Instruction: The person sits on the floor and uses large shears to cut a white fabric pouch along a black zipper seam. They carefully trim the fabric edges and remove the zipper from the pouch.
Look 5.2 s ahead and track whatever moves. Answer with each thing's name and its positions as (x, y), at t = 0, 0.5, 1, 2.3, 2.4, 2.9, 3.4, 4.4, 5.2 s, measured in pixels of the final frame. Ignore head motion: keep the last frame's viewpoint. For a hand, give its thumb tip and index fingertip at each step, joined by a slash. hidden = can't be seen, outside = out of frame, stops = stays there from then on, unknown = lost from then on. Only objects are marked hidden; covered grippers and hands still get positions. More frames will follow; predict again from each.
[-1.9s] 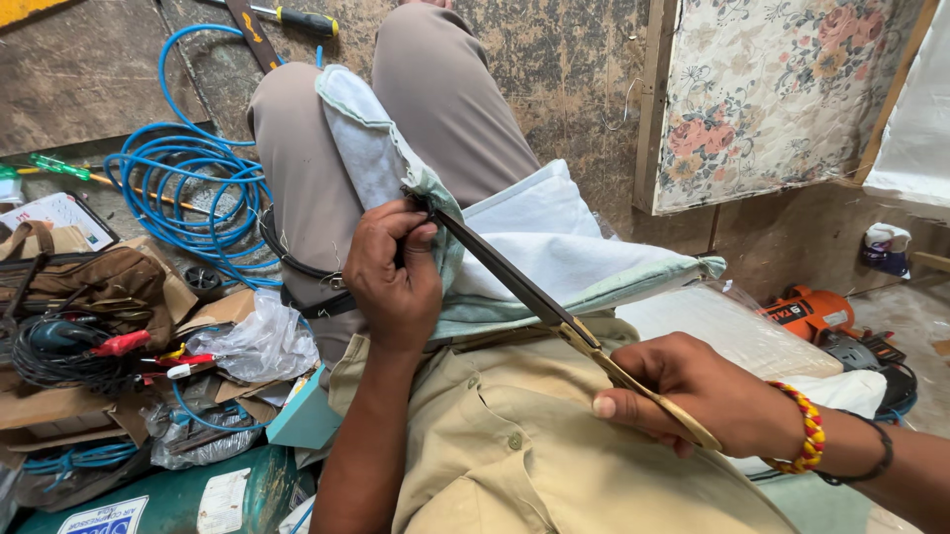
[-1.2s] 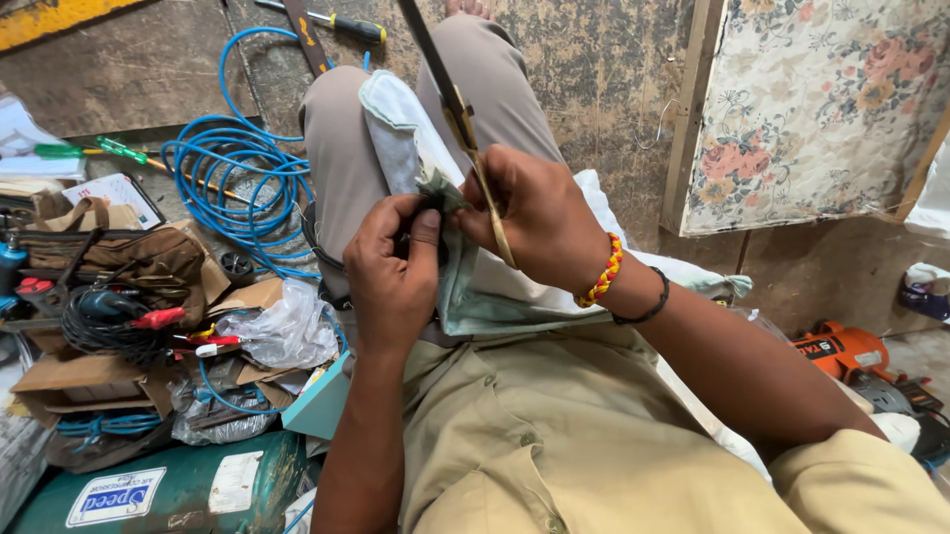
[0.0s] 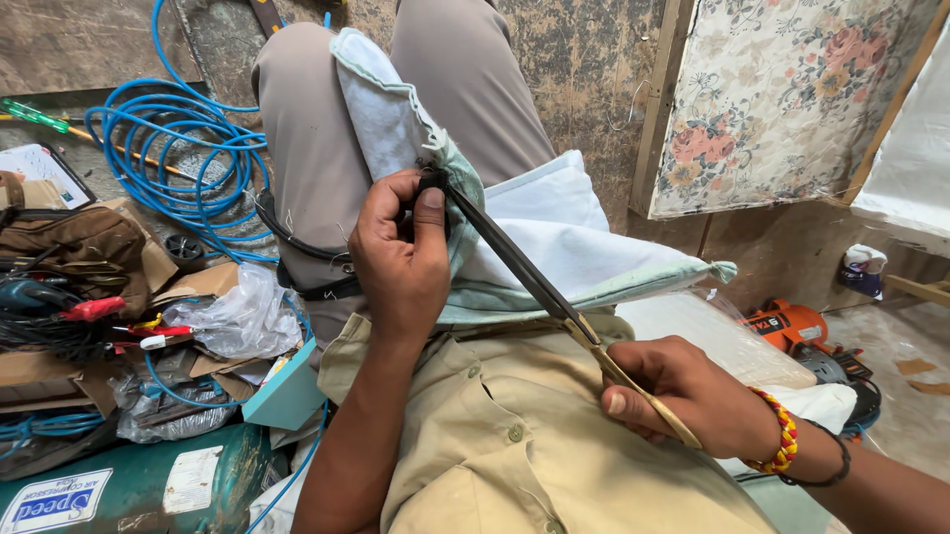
large shears with brass handles: (574, 323) (586, 315) (559, 134) (576, 328) (573, 326) (564, 320) (594, 255) (592, 241) (567, 318)
left hand: (436, 187)/(431, 186) (440, 195)/(434, 196) (422, 187)/(424, 183) (428, 176)/(429, 186) (430, 175)/(430, 188) (427, 178)/(428, 194) (415, 175)/(418, 190) (430, 167)/(433, 183) (430, 170)/(430, 187)
right hand: (607, 399)/(639, 412) (611, 393)/(659, 410) (517, 251)/(541, 214) (603, 410)/(638, 414) (595, 404)/(635, 409) (586, 393)/(632, 403) (572, 353)/(595, 334) (593, 337)/(605, 322) (606, 388)/(623, 406)

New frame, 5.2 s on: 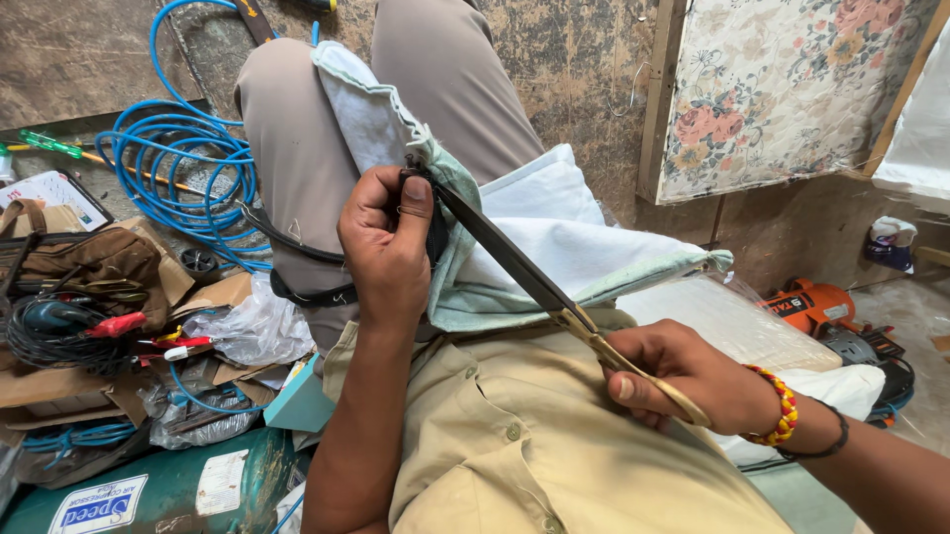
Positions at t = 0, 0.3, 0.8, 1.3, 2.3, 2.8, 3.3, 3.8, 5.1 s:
large shears with brass handles: (570, 314) (577, 310) (568, 316) (554, 327) (563, 319) (556, 317) (549, 318) stops
black zipper strip: (324, 257) (326, 254) (321, 257) (324, 259) (421, 248) stops
left hand: (421, 177)/(424, 194) (421, 180)/(423, 193) (409, 182)/(417, 197) (406, 185)/(416, 200) (412, 193)/(401, 206) (399, 188)/(385, 200) (390, 189)/(382, 205) (385, 186)/(379, 207) (382, 190)/(379, 210)
right hand: (612, 385)/(631, 401) (612, 382)/(640, 400) (597, 388)/(631, 400) (580, 398)/(612, 409) (591, 391)/(623, 397) (578, 386)/(616, 384) (570, 383)/(609, 381) (563, 381)/(610, 377) (562, 383)/(611, 374)

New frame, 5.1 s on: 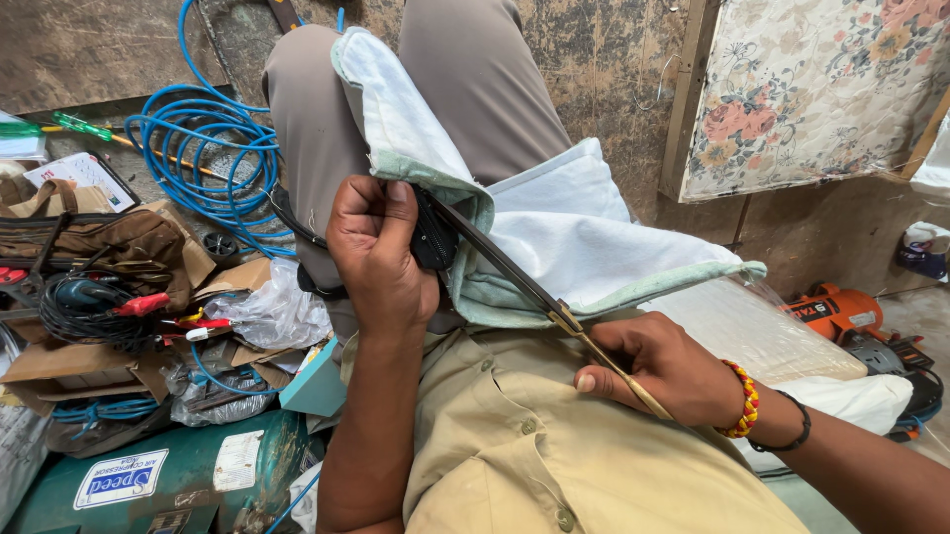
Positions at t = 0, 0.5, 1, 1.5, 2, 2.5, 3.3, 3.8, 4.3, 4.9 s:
large shears with brass handles: (560, 314) (560, 315) (558, 154) (475, 77) (622, 225) (574, 312) (563, 304) stops
white and pale green fabric pouch: (522, 237) (522, 238) (507, 235) (508, 261) (511, 234) stops
black zipper strip: (432, 242) (432, 243) (436, 246) (438, 243) (436, 245) (420, 256) stops
left hand: (401, 182)/(398, 202) (399, 180)/(397, 198) (412, 189)/(410, 190) (412, 196)/(408, 194) (413, 210)/(405, 201) (386, 216)/(387, 211) stops
right hand: (576, 382)/(626, 375) (572, 383)/(626, 371) (523, 269)/(551, 218) (437, 183)/(463, 163) (622, 329)/(635, 304) (607, 391)/(644, 361) (595, 379)/(635, 351) (584, 369)/(625, 348) (588, 376)/(627, 350) (581, 368)/(615, 348)

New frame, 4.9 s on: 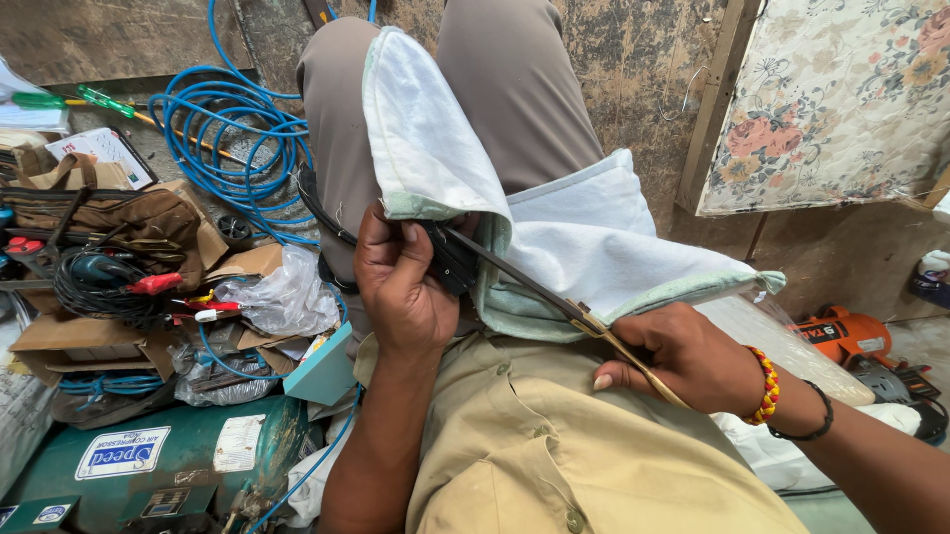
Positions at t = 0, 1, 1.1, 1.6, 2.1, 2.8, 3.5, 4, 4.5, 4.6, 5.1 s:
large shears with brass handles: (583, 317) (590, 309) (613, 289) (560, 161) (524, 251) (500, 373) (583, 440) stops
white and pale green fabric pouch: (540, 248) (539, 248) (539, 248) (493, 290) (497, 390) stops
black zipper strip: (453, 263) (448, 259) (446, 253) (219, 320) outside (139, 442) (151, 396) (225, 357) (229, 306) (227, 305) (257, 314)
left hand: (415, 219)/(416, 202) (413, 223)/(413, 218) (410, 222)/(405, 214) (197, 327)/(156, 324) outside (55, 517)/(15, 516) (19, 465)/outside (180, 358)/(150, 334) (159, 326)/(144, 309) (156, 326)/(137, 307) (226, 311)/(163, 280)
right hand: (601, 381)/(635, 363) (608, 376)/(641, 362) (620, 365)/(655, 355) (536, 267)/(565, 250) (546, 289)/(584, 273) (496, 359)/(481, 330) (384, 241)/(393, 230) (290, 433)/(226, 473) (379, 450)/(365, 465) (378, 436)/(375, 443) (313, 318)/(231, 300)

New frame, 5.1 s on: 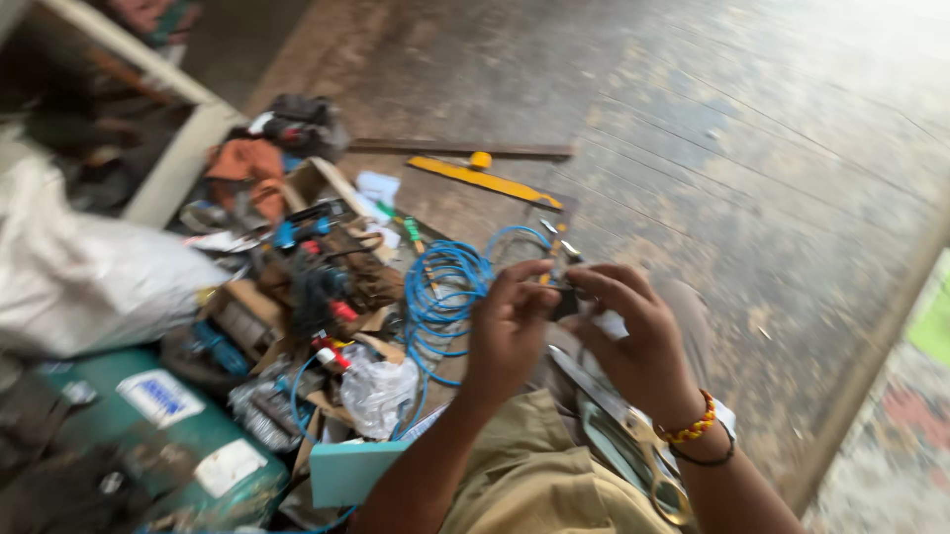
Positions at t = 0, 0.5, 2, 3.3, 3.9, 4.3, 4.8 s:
black zipper strip: (564, 301) (581, 286) (515, 252) (458, 261) (443, 265) (403, 253) (391, 248)
left hand: (551, 292)/(543, 265) (569, 331)/(566, 314) (535, 267)/(534, 272) (475, 269)/(474, 267) (425, 257)/(428, 241) (403, 257)/(398, 243) (385, 244)/(378, 234)
right hand: (580, 322)/(585, 283) (615, 246)/(620, 236) (572, 407)/(569, 401) (547, 305)/(553, 290) (558, 319)/(581, 284) (479, 349)/(494, 324) (496, 387)/(489, 371)

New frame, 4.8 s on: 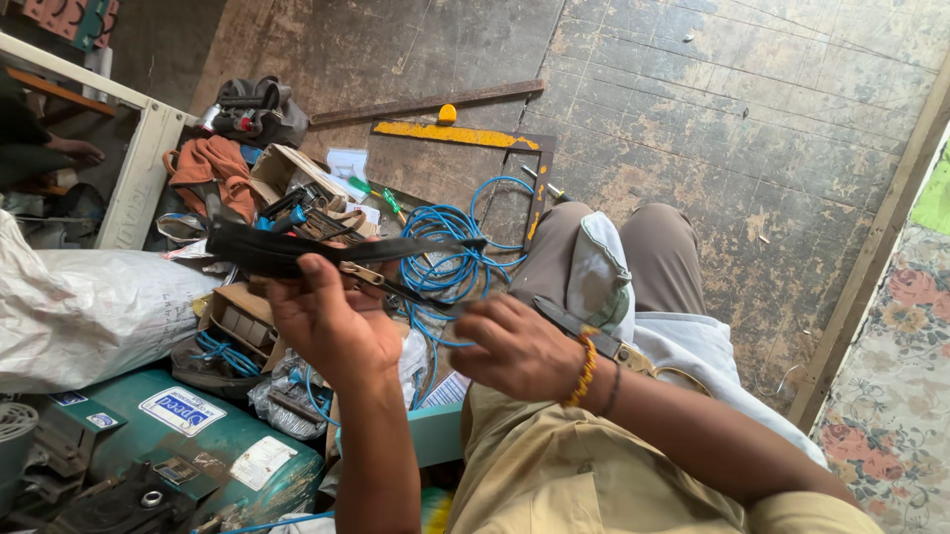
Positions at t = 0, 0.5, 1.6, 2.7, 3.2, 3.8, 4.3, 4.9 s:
black zipper strip: (319, 255) (300, 279) (199, 301) (437, 288) (445, 286) (468, 288) (483, 287) (476, 284)
left hand: (309, 254)/(302, 244) (231, 278)/(246, 263) (74, 312)/(107, 302) (445, 330)/(440, 295) (459, 312)/(453, 309) (473, 318)/(472, 314) (489, 320)/(486, 315) (483, 315)/(481, 315)
right hand: (470, 366)/(457, 353) (492, 303)/(485, 275) (556, 240)/(552, 247) (478, 313)/(479, 306) (544, 263)/(543, 254) (537, 268)/(539, 265) (505, 312)/(505, 293) (516, 296)/(511, 285)

